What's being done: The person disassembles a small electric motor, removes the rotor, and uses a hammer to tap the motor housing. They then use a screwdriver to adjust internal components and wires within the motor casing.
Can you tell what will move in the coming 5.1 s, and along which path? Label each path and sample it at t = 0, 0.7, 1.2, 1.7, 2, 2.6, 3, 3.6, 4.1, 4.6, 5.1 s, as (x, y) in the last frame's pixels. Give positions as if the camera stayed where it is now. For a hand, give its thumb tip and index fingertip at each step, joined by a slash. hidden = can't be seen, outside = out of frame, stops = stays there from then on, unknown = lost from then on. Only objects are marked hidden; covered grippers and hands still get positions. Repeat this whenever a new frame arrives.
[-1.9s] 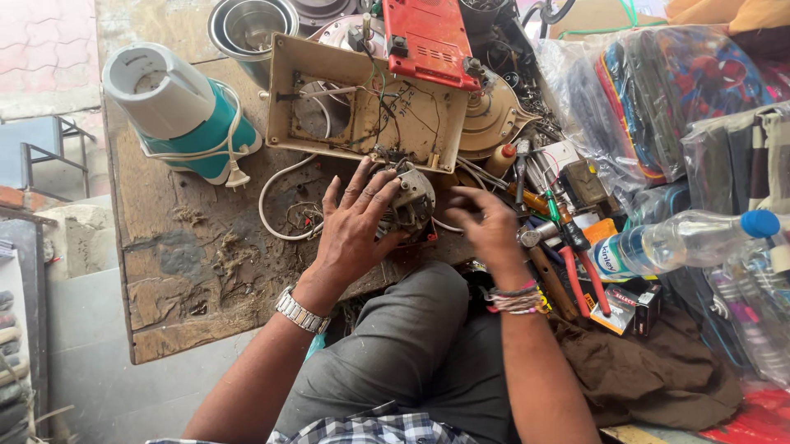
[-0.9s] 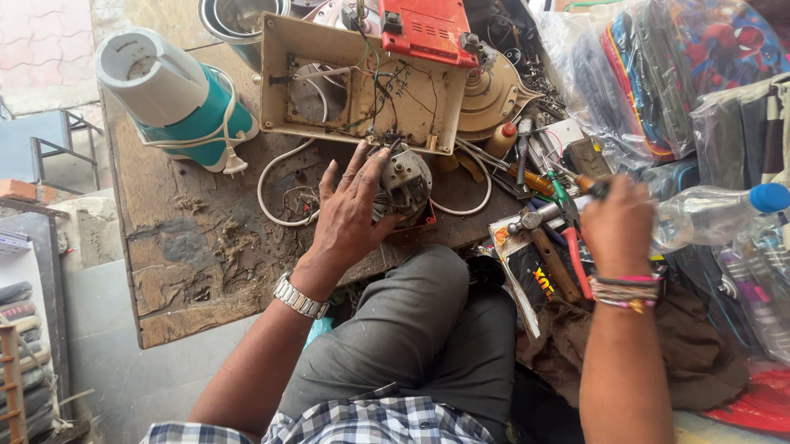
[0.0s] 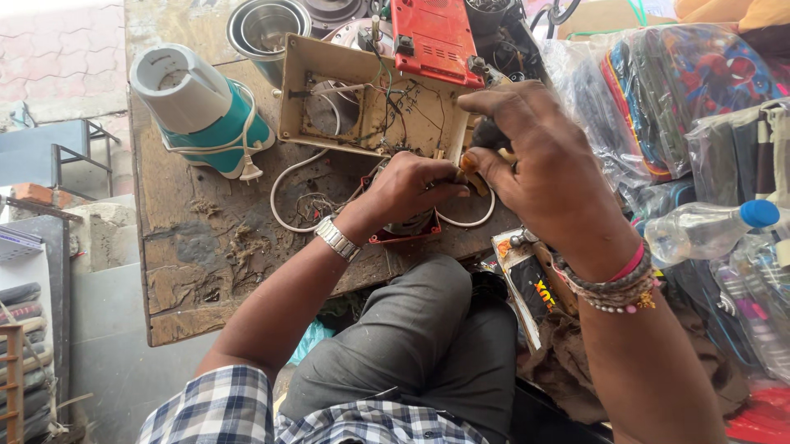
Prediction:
screwdriver with black and orange handle: (474, 153) (473, 156) (472, 152) (462, 153) (465, 152) (462, 146) (457, 145) (458, 157) (462, 165) (472, 151) (475, 155)
left hand: (464, 196)/(456, 184) (459, 193)/(450, 185) (459, 192)/(452, 180) (455, 193)/(446, 184) (456, 194)/(442, 184) (453, 194)/(438, 184) (454, 194)/(453, 158) (452, 191)/(452, 173) (456, 195)/(453, 178) (455, 193)/(458, 178) (458, 193)/(460, 177)
right hand: (470, 156)/(468, 97) (467, 155)/(467, 99) (454, 154)/(466, 93) (451, 163)/(463, 91) (451, 163)/(468, 85) (441, 158)/(460, 85) (439, 158)/(453, 89) (459, 146)/(493, 110) (461, 138)/(501, 95) (515, 118)/(527, 109) (428, 262)/(440, 237)

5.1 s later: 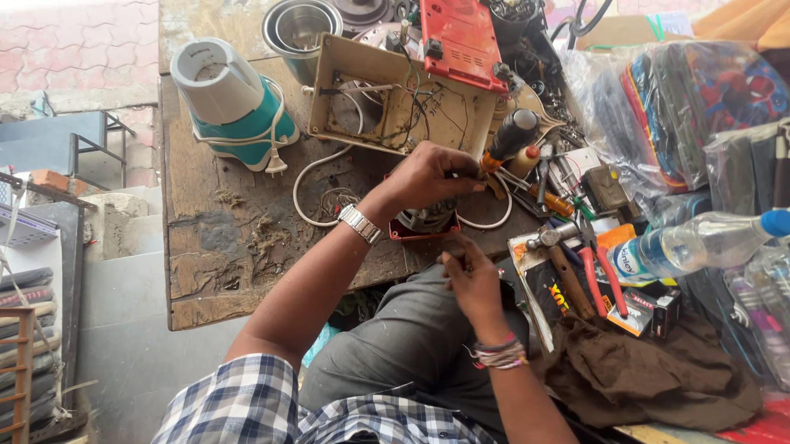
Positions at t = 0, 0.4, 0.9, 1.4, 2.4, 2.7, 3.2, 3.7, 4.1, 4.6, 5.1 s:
screwdriver with black and orange handle: (499, 152) (499, 153) (501, 151) (495, 158) (488, 163) (491, 158) (487, 153) (480, 151) (489, 154) stops
right hand: (443, 257)/(455, 234) (386, 248)/(433, 217) (526, 183)/(569, 131) (509, 124)/(531, 88) (486, 154)/(491, 136) (494, 161)/(484, 134) (489, 134)/(534, 121) (484, 147)/(475, 116) (483, 131)/(508, 118) (479, 155)/(492, 100) (482, 138)/(501, 111)

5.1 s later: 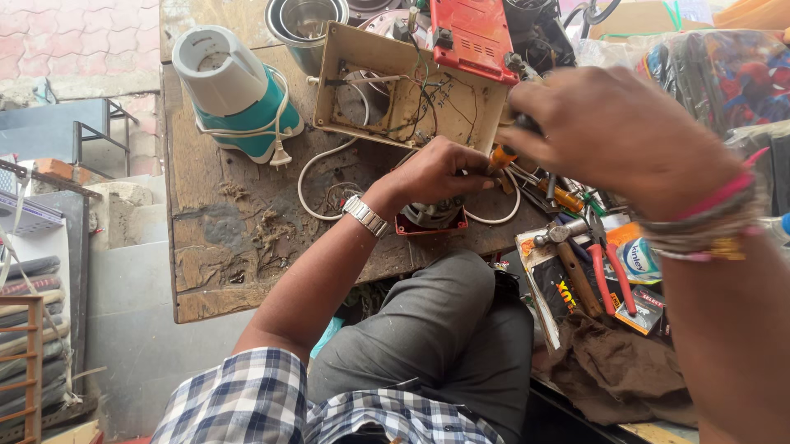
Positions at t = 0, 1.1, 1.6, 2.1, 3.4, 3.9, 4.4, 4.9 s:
screwdriver with black and orange handle: (505, 150) (507, 147) (502, 145) (499, 153) (488, 146) (499, 149) stops
right hand: (499, 136)/(518, 107) (541, 143)/(513, 114) (534, 140)/(511, 113) (489, 149)/(485, 100) (481, 127)/(523, 99) (518, 148)/(503, 116) (523, 131)/(502, 113) (498, 152)/(508, 118)

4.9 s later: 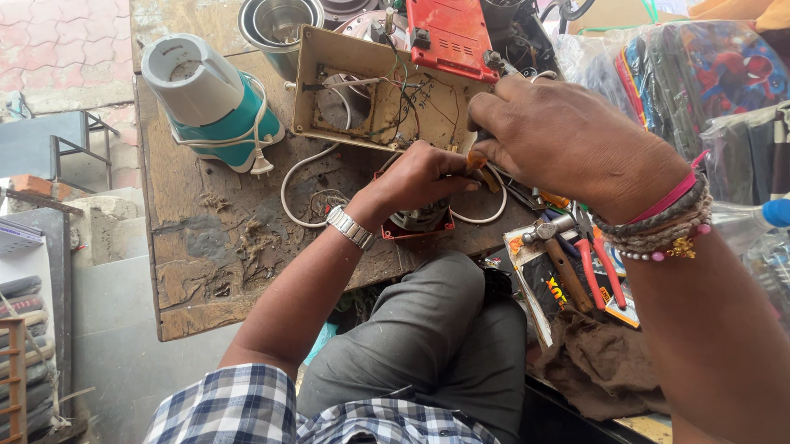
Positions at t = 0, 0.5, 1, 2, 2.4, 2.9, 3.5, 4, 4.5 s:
screwdriver with black and orange handle: (478, 155) (471, 157) (538, 220) (518, 210) (516, 212) (518, 213) (517, 209) (512, 213) (512, 219)
left hand: (472, 189)/(470, 177) (477, 187)/(469, 174) (280, 210)/(265, 183) (221, 298)/(211, 295) (219, 307)/(214, 301) (237, 267)/(233, 264) (391, 170)/(394, 170) (391, 178)/(393, 180) (388, 180)/(393, 181)
right hand: (480, 155)/(488, 120) (461, 128)/(495, 93) (550, 231)/(570, 224) (527, 232)/(535, 225) (523, 234)/(533, 227) (525, 231)/(533, 226) (529, 230)/(533, 224) (524, 234)/(529, 229) (519, 236)/(529, 230)

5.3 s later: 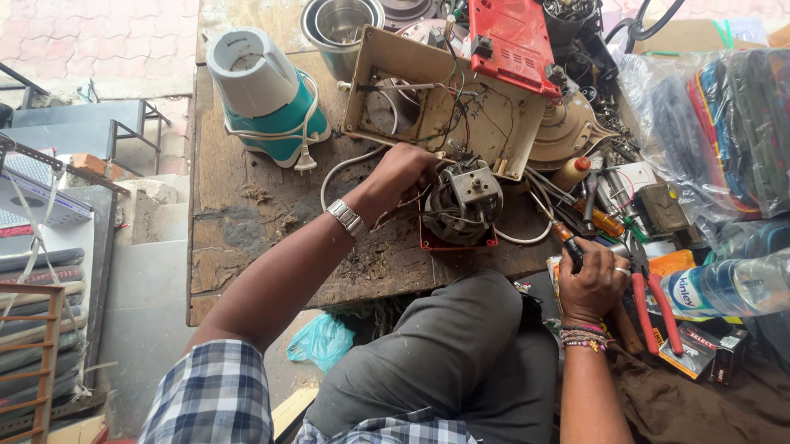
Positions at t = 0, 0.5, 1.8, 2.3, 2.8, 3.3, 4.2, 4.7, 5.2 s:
screwdriver with black and orange handle: (562, 232) (634, 200) (484, 140) (470, 140) (463, 138) (466, 125) (458, 122) (475, 135) (462, 125)
left hand: (432, 163)/(434, 176) (403, 167)/(411, 146) (455, 173)/(467, 145) (468, 174)/(464, 164) (462, 173)/(467, 159) (462, 171)/(458, 158) (538, 200)/(536, 186) (540, 174)/(542, 168) (545, 176)/(540, 185)
right hand: (567, 250)/(579, 243) (641, 219)/(669, 214) (488, 140)/(498, 85) (478, 145)/(459, 86) (472, 143)/(449, 90) (449, 131)/(449, 52) (448, 111)/(454, 40) (465, 106)/(520, 78) (443, 116)/(444, 63)

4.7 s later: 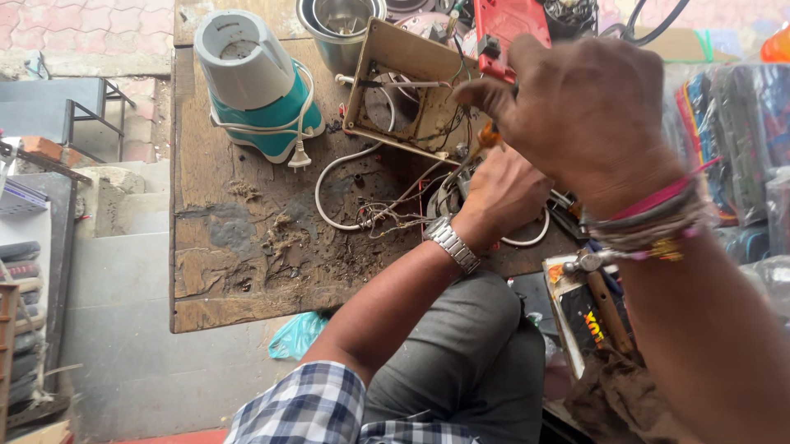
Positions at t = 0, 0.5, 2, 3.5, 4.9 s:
screwdriver with black and orange handle: (488, 134) (485, 127) (488, 142) (494, 131) (471, 138)
left hand: (541, 172)/(543, 166) (546, 174)/(540, 183) (546, 173)/(549, 160) (536, 178)/(526, 178) (548, 174)/(548, 152)
right hand: (479, 104)/(536, 76) (467, 118)/(467, 59) (465, 115)/(470, 72) (519, 125)/(506, 91) (447, 121)/(467, 68)

